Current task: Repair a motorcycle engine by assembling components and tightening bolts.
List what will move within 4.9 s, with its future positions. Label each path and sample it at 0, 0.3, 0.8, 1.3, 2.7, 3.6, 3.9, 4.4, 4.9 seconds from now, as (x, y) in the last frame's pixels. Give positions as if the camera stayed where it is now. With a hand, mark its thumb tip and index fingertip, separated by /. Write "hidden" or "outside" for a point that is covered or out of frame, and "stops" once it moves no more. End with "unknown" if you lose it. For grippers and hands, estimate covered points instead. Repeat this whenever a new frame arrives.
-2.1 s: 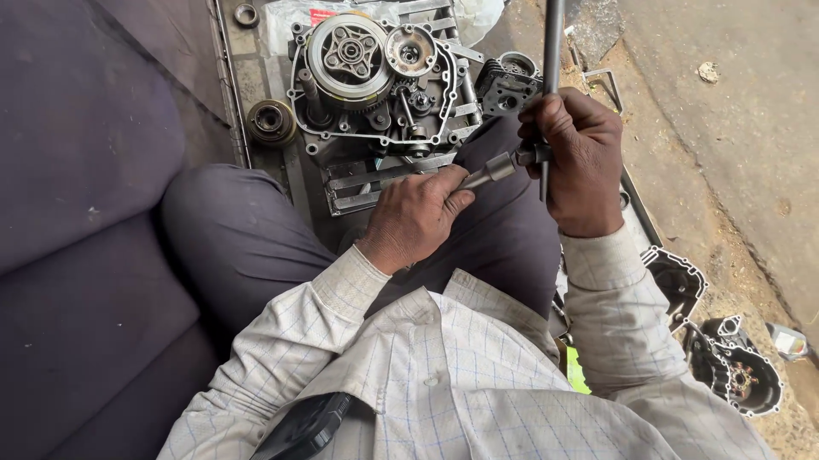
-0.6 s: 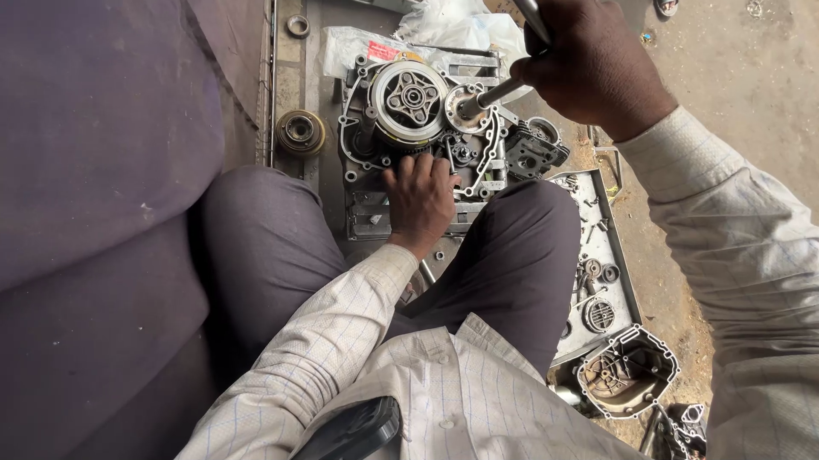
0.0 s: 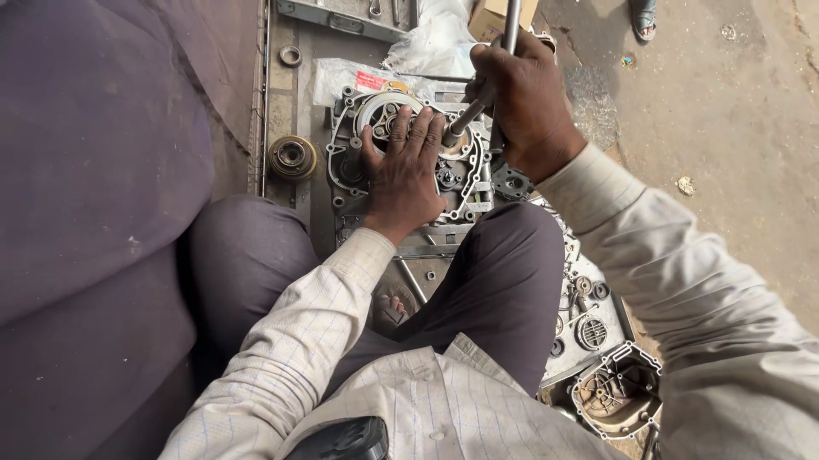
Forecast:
steel T-handle socket wrench: (496, 83) (486, 62) (483, 59) (475, 53) (479, 58) (501, 68) (515, 48) (470, 75) (486, 69)
left hand: (441, 189)/(435, 112) (444, 192)/(429, 112) (446, 186)/(427, 106) (416, 32)/outside unknown
right hand: (475, 56)/(476, 57) (449, 64)/(468, 36) (459, 90)/(464, 34) (458, 96)/(455, 41) (476, 80)/(502, 73) (512, 113)/(499, 117) (503, 95)/(507, 109) (487, 92)/(500, 89) (501, 105)/(506, 102)

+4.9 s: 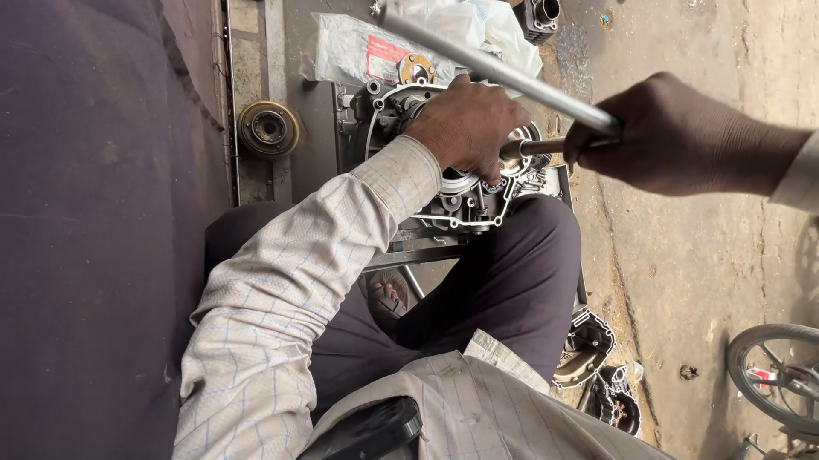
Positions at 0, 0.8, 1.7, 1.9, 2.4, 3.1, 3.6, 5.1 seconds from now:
steel T-handle socket wrench: (563, 105) (615, 182) (588, 163) (586, 157) (599, 186) (599, 112) (599, 175) (609, 114)
left hand: (490, 185)/(514, 128) (488, 183)/(505, 140) (579, 157)/(575, 165) (588, 147)/(573, 158) (508, 174)/(561, 90) (494, 190)/(517, 150) (500, 197)/(531, 142) unknown
right hand: (577, 159)/(577, 150) (616, 150)/(594, 144) (620, 145)/(641, 58) (654, 129)/(688, 90) (604, 138)/(620, 121) (596, 136)/(571, 129) (621, 157)/(615, 151) (591, 145)/(594, 106)

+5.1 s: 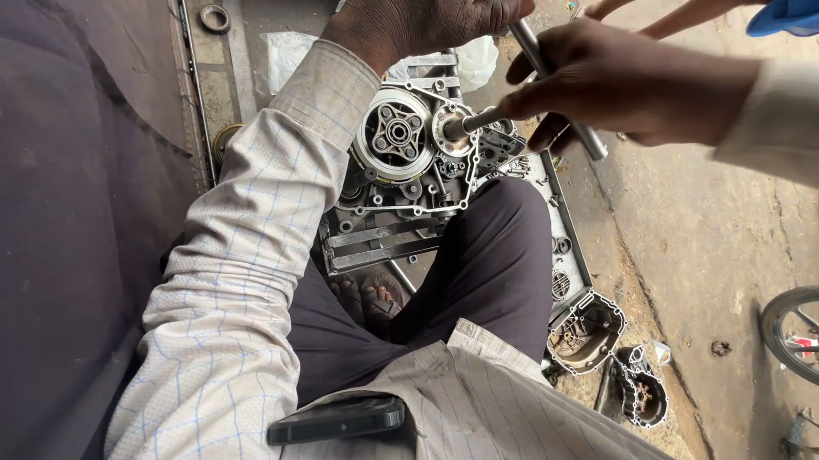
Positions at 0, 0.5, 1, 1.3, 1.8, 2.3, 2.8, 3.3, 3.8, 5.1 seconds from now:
steel T-handle socket wrench: (537, 70) (523, 27) (530, 49) (499, 101) (573, 141) (575, 46) (551, 48) (535, 46) (542, 153) (549, 24)
right hand: (523, 103)/(526, 65) (513, 112)/(510, 115) (520, 114)/(524, 120) (531, 122)/(527, 118) (549, 109)/(534, 108) (559, 117)/(560, 117) (526, 116)/(525, 120) (521, 106)/(525, 113) (542, 122)/(524, 117) (528, 95)/(529, 99)

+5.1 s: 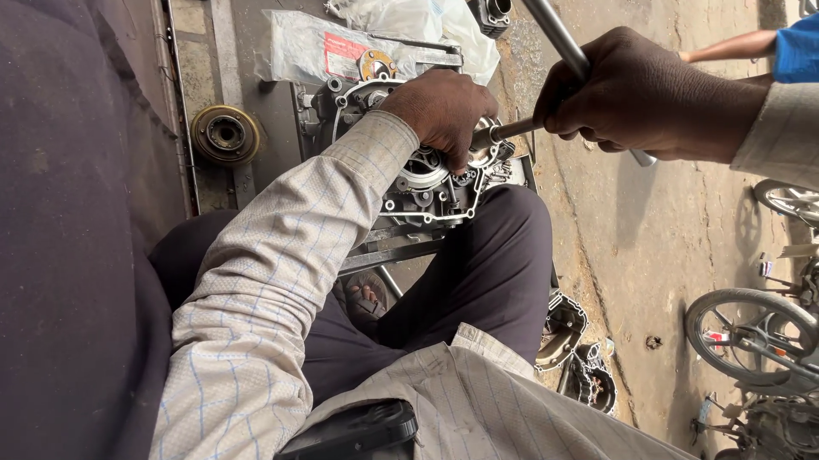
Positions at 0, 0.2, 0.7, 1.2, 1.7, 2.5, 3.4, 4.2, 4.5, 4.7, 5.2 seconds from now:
steel T-handle socket wrench: (572, 61) (532, 89) (528, 115) (562, 155) (585, 164) (540, 159) (571, 107) (593, 144) (530, 214) (494, 234) hidden
left hand: (451, 180)/(478, 130) (452, 179)/(478, 129) (452, 174)/(468, 133) (460, 173)/(483, 134) (459, 168)/(487, 126) (513, 136)/(514, 137) (443, 174)/(455, 117) (421, 170)/(436, 88) (411, 136)/(409, 57) (358, 170)/(348, 128) (315, 279)/(297, 258)
right hand: (546, 125)/(545, 129) (537, 140)/(545, 139) (553, 141)/(545, 132) (572, 140)/(548, 142) (579, 144)/(563, 138) (544, 121)/(486, 115) (538, 125)/(527, 122) (597, 167)/(593, 142) (530, 233)/(535, 218) (493, 252)/(498, 240) (431, 256)/(432, 253)

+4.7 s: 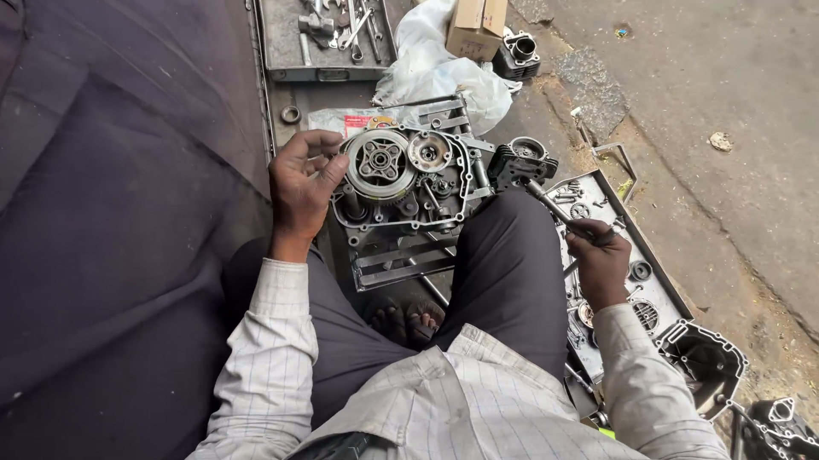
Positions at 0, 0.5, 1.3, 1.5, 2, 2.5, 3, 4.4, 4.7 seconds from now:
round metal oil filter rotor: (429, 151) (429, 151) (429, 151) (429, 151) (429, 151) (441, 135) (463, 100) (470, 89) (490, 85)
left hand: (349, 160)/(341, 139) (338, 233)/(322, 219) (295, 294)/(228, 266) (311, 190)/(278, 158) (331, 118)/(325, 116) (338, 118)/(332, 114) (351, 108)/(342, 100) (426, 84)/(430, 85) (446, 78)/(446, 82)
right hand: (568, 235)/(570, 223) (548, 273)/(551, 271) (566, 251)/(560, 240) (524, 172)/(528, 150) (448, 103)/(446, 105) (442, 178)/(422, 120) (445, 146)/(440, 80) (529, 81)/(508, 77) (532, 80)/(519, 79)

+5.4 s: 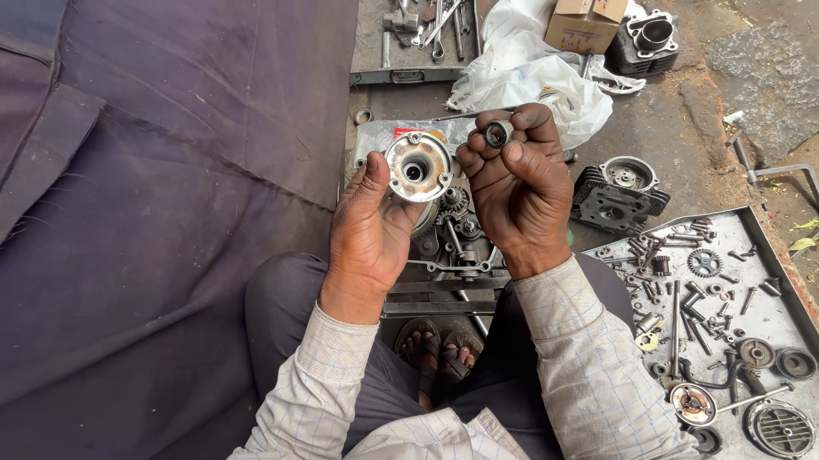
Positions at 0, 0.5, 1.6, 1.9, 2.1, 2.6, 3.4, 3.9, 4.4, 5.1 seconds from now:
round metal oil filter rotor: (417, 167) (420, 171) (422, 174) (631, 253) outside (674, 318) (434, 198) (438, 203) (435, 202) (439, 186)
small cylindrical lock nut: (498, 133) (495, 141) (499, 140) (480, 143) (483, 140) (487, 134) (528, 129) (523, 153) hidden hidden
left hand: (370, 157)/(399, 143) (374, 159)/(402, 147) (381, 157)/(405, 145) (587, 220)/(599, 210) (785, 410)/(762, 373) (619, 275)/(638, 270) (434, 167)/(438, 169) (441, 195)/(431, 154) (416, 260)/(411, 165) (437, 218)/(418, 162)
right hand: (512, 147)/(522, 122) (505, 158)/(522, 125) (514, 150)/(516, 127) (517, 171)/(501, 147) (493, 148)/(496, 126) (500, 141)/(501, 120) (544, 135)/(542, 120) (533, 144)/(521, 127) (447, 245)/(429, 172) (422, 232)/(445, 159)

